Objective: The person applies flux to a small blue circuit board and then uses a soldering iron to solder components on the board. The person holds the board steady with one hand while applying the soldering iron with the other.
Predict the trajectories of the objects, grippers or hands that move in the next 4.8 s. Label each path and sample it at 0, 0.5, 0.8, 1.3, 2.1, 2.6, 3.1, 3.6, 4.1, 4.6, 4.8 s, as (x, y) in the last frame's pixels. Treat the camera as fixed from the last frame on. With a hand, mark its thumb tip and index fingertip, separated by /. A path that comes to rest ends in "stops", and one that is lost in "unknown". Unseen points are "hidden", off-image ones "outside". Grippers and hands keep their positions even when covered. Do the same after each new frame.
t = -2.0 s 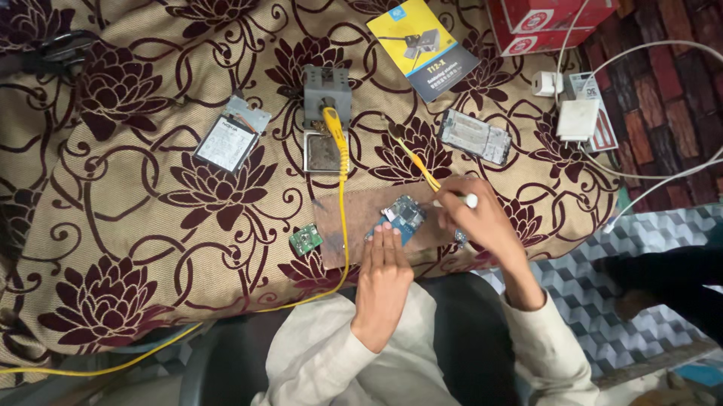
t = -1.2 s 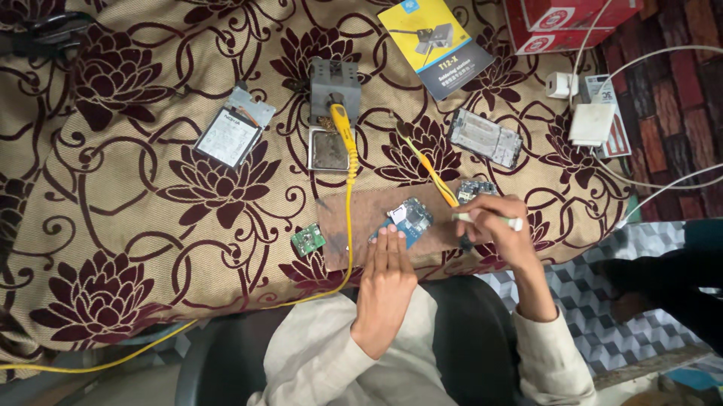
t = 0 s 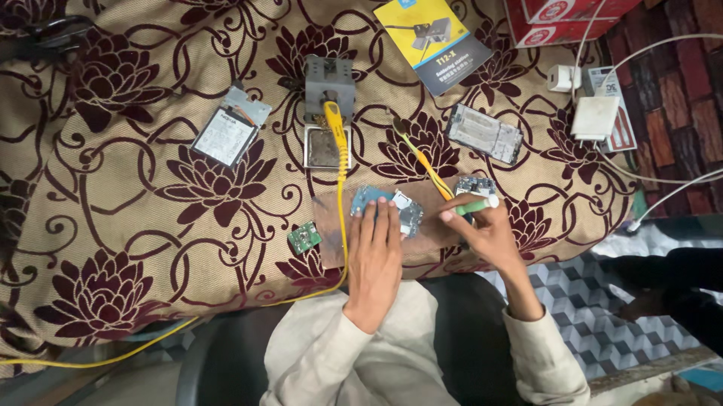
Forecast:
blue phone circuit board: (387, 210) (396, 203) (397, 202) (398, 202) (401, 200) (405, 225) (409, 234) stops
green and white screwdriver: (470, 208) (463, 211) (469, 213) (451, 207) (460, 224) (457, 269) (451, 267) (445, 267) (448, 267) stops
left hand: (391, 242)/(389, 202) (392, 235)/(403, 203) (388, 235)/(404, 197) (387, 235)/(406, 193) (395, 224)/(403, 190) (405, 249)/(401, 221) (405, 266)/(403, 234) stops
right hand: (444, 215)/(443, 209) (442, 217)/(443, 215) (445, 219)/(441, 220) (431, 215)/(428, 217) (434, 222)/(440, 216) (443, 252)/(451, 237) (438, 246)/(442, 244) stops

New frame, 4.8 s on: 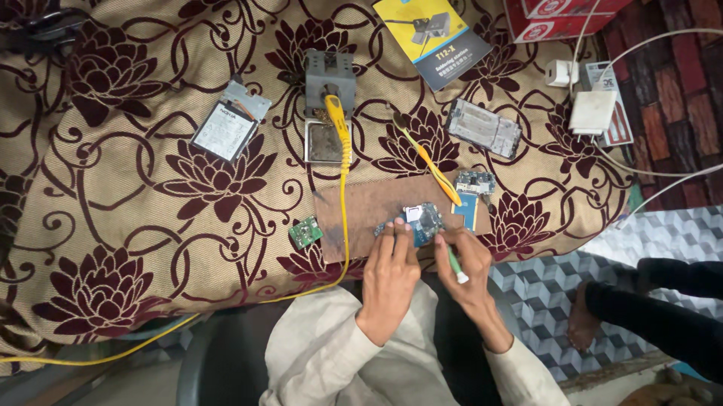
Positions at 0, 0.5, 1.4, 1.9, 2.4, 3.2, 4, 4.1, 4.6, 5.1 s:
blue phone circuit board: (410, 228) (411, 228) (412, 221) (413, 222) (405, 219) (385, 222) stops
small green circuit board: (304, 232) (304, 232) (304, 232) (304, 232) (304, 232) (304, 232) (302, 232) (305, 235) (316, 231) (329, 206)
left hand: (404, 256)/(402, 227) (404, 253)/(403, 223) (408, 272)/(405, 238) (408, 264)/(404, 236) (390, 251)/(390, 221) (414, 282)/(419, 255) (326, 246)/(318, 215) (324, 248)/(315, 212) (328, 222)/(323, 203) (300, 223)/(297, 209)
right hand: (438, 238)/(442, 239) (441, 246)/(445, 246) (442, 249)/(446, 249) (449, 244)/(450, 244) (436, 247)/(440, 234) (439, 245)/(439, 231) (430, 239)/(429, 225) (428, 240)/(428, 224) (438, 247)/(430, 236) (433, 248)/(426, 236)

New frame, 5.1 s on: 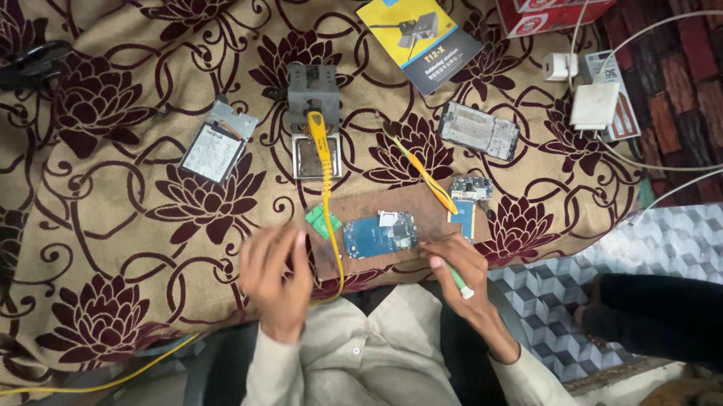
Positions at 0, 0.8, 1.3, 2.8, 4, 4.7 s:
green and white screwdriver: (455, 275) (444, 282) (438, 279) (365, 152) hidden (363, 155)
yellow soldering iron: (316, 123) (316, 123) (316, 123) (316, 123) (335, 128) (488, 227)
left hand: (297, 238)/(292, 225) (400, 271)/(382, 248) (398, 267)/(383, 250) (402, 261)/(387, 239) (404, 265)/(388, 237) (370, 326)/(376, 317)
right hand: (433, 255)/(427, 244) (426, 261)/(429, 258) (423, 261)/(428, 257) (386, 165)/(386, 150) (328, 120)/(345, 124) (505, 234)/(488, 209)

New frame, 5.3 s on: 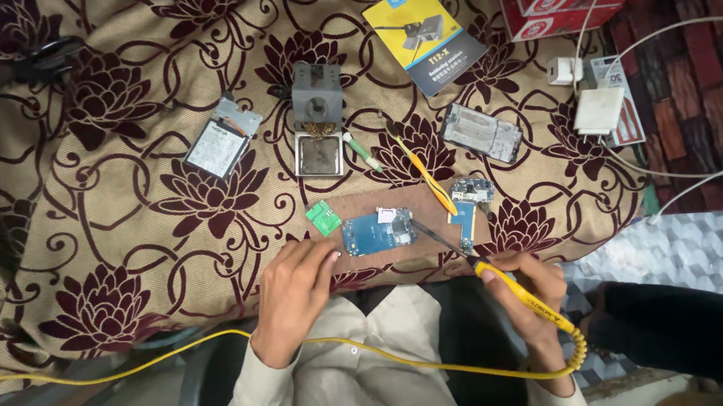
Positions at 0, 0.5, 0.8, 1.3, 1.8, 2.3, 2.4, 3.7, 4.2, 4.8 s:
green and white screwdriver: (365, 155) (365, 155) (366, 156) (373, 158) (382, 160) (356, 250) (345, 244) (368, 239) (374, 240) (375, 238)
yellow soldering iron: (493, 274) (481, 275) (475, 272) (472, 267) (471, 267) (472, 268) (471, 268) (481, 261) (483, 250) (481, 242)
left hand: (331, 257)/(329, 245) (335, 218)/(342, 205) (342, 184)/(357, 163) (356, 170)/(360, 160) (360, 182)/(359, 167) (348, 252)/(348, 236) (347, 248)/(341, 229) (359, 243)/(360, 233) (364, 250)/(369, 238) (366, 246)/(368, 234)
right hand: (487, 273)/(495, 265) (473, 274)/(479, 268) (465, 271)/(470, 265) (460, 265)/(467, 268) (462, 267)/(469, 268) (463, 268)/(468, 269) (462, 268)/(469, 269) (473, 260)/(480, 266) (468, 258)/(478, 260) (467, 242)/(479, 249)

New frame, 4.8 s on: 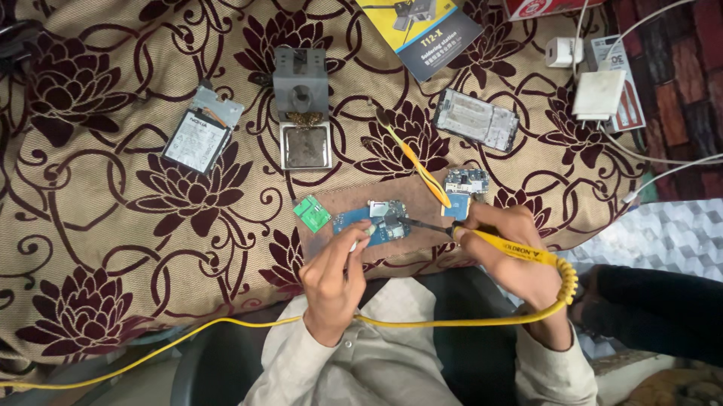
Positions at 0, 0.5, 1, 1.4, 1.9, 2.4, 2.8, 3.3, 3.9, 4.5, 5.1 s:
yellow soldering iron: (474, 236) (487, 237) (486, 236) (487, 237) (485, 234) (475, 236) (483, 233) (486, 248) (485, 243) (479, 246) (482, 249)
right hand: (461, 235)/(473, 242) (484, 233)/(485, 241) (482, 234)/(484, 241) (484, 236)/(485, 243) (476, 234)/(483, 242) (463, 240)/(477, 252) (473, 229)/(483, 242) (480, 247)/(483, 253) (475, 241)/(482, 251) stops

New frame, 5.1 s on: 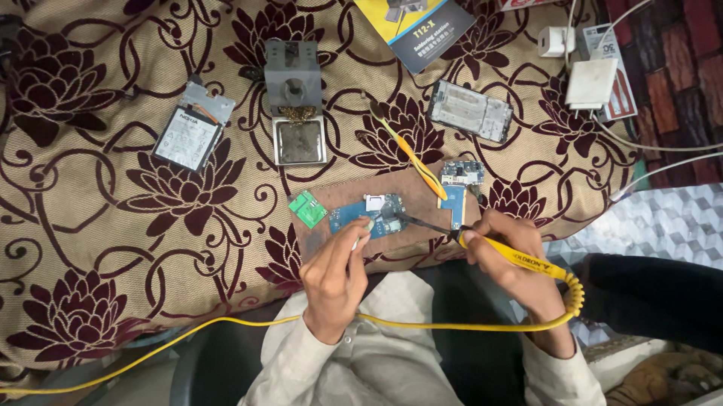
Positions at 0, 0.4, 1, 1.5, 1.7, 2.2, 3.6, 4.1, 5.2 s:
blue phone circuit board: (367, 218) (367, 218) (367, 218) (355, 207) (362, 211) (366, 215) stops
yellow soldering iron: (479, 241) (470, 244) (469, 230) (458, 243) (459, 250) (475, 233) (481, 240) (477, 239) (473, 235)
right hand: (468, 236)/(478, 246) (457, 249)/(472, 250) (456, 224)/(470, 231) (441, 240)/(457, 244) (442, 248)/(454, 251) (465, 226)/(476, 237) (471, 233)/(478, 243) (467, 233)/(475, 240) (459, 232)/(472, 241)

